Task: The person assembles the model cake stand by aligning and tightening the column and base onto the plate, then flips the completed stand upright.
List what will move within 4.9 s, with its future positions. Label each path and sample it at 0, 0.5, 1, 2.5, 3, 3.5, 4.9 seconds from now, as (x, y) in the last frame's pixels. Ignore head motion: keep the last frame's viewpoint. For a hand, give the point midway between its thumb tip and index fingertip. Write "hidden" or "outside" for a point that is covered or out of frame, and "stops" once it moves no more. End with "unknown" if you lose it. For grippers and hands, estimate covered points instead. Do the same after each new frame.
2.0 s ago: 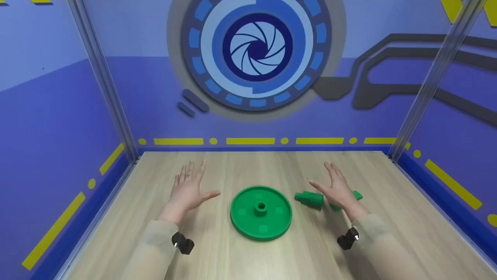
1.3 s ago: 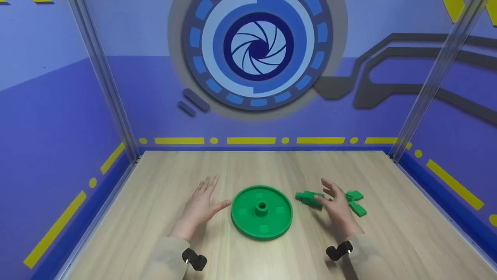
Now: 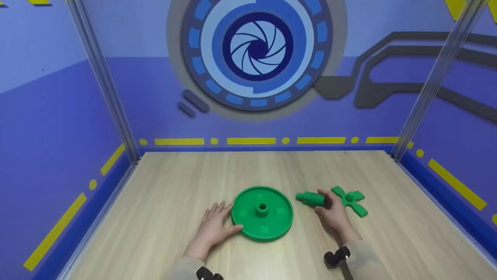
green cylindrical column: (311, 199) (311, 198) (307, 193) (273, 192) (264, 195) stops
right hand: (319, 200) (320, 200) (316, 196) (276, 190) (268, 192) stops

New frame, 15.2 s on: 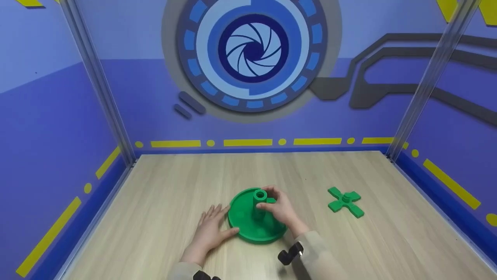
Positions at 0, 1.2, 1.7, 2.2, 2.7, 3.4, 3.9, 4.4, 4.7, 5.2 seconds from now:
right hand: (261, 199) (262, 198) (262, 199) (262, 199) (262, 200) (269, 196) (291, 194) (323, 193) (343, 194) (356, 206)

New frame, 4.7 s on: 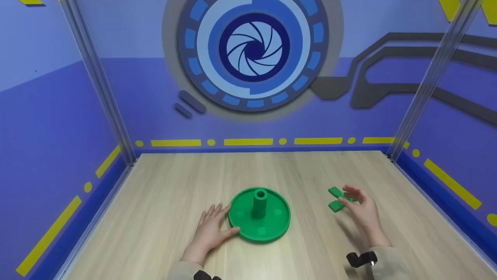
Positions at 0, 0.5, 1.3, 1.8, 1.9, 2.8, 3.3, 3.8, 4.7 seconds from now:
green cross-shaped base: (342, 200) (342, 200) (346, 200) (343, 198) (342, 197) (329, 189) (317, 186) (295, 185) (262, 186)
right hand: (344, 193) (357, 205) (358, 211) (356, 207) (355, 206) (347, 196) (335, 190) (315, 185) (282, 184)

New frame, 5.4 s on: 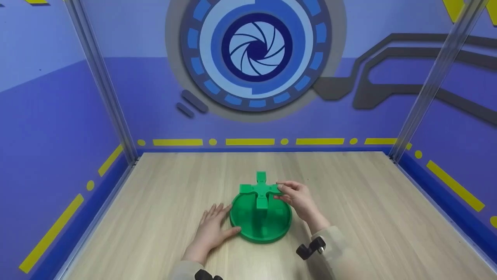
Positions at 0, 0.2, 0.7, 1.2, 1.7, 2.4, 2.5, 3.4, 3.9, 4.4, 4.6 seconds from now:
right hand: (280, 188) (280, 189) (280, 190) (280, 194) (277, 199) (277, 200) (281, 198) (282, 186) (283, 193) (282, 198) (281, 200)

